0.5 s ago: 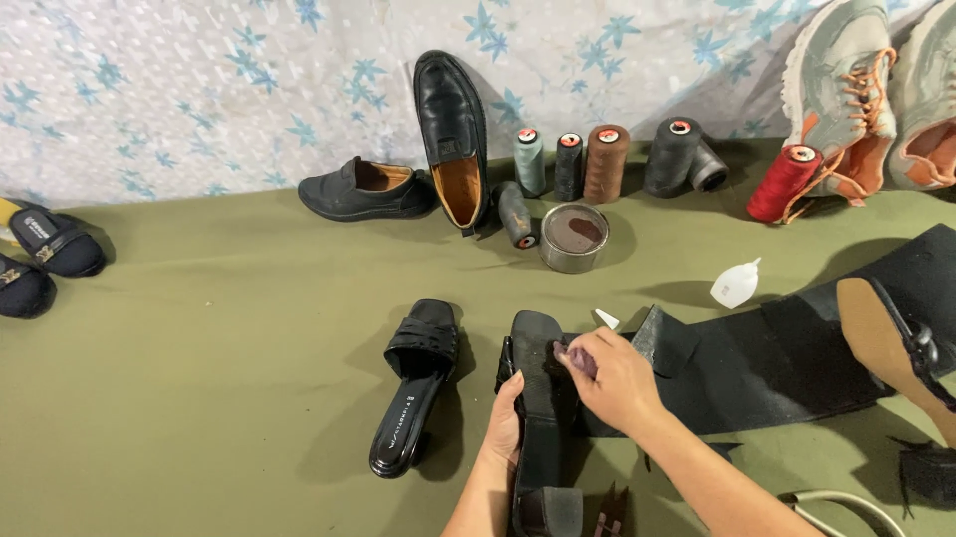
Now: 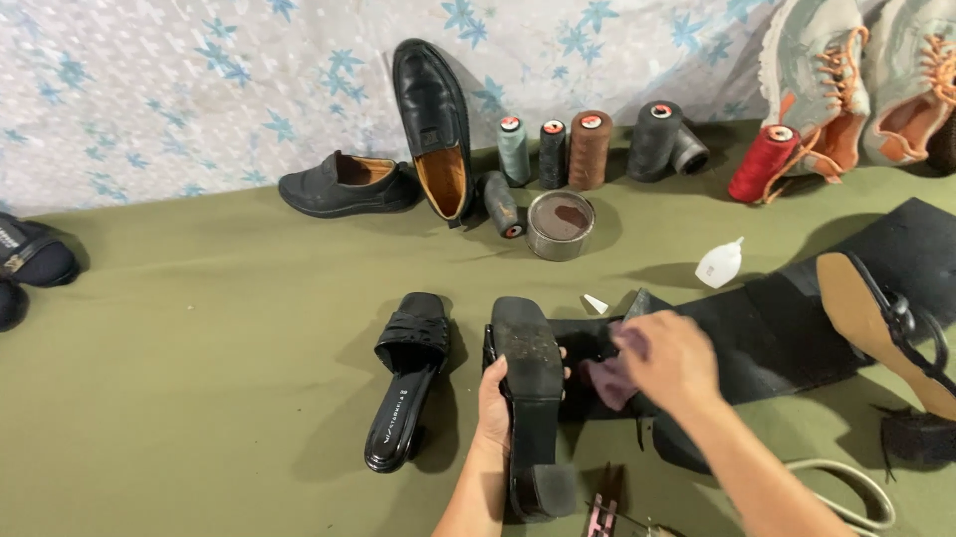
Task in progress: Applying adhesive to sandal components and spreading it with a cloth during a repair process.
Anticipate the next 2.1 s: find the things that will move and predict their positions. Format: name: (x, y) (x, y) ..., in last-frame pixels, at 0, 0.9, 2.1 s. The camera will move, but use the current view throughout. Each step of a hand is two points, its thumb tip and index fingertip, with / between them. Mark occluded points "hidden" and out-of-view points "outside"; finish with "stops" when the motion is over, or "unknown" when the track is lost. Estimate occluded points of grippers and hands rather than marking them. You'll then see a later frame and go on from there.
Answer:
pink cloth: (614, 373) (656, 352) (656, 352)
pink thread snips: (603, 509) hidden (587, 343)
right hand: (617, 344)/(617, 333) (627, 511)/(623, 512) (564, 351)/(559, 346)

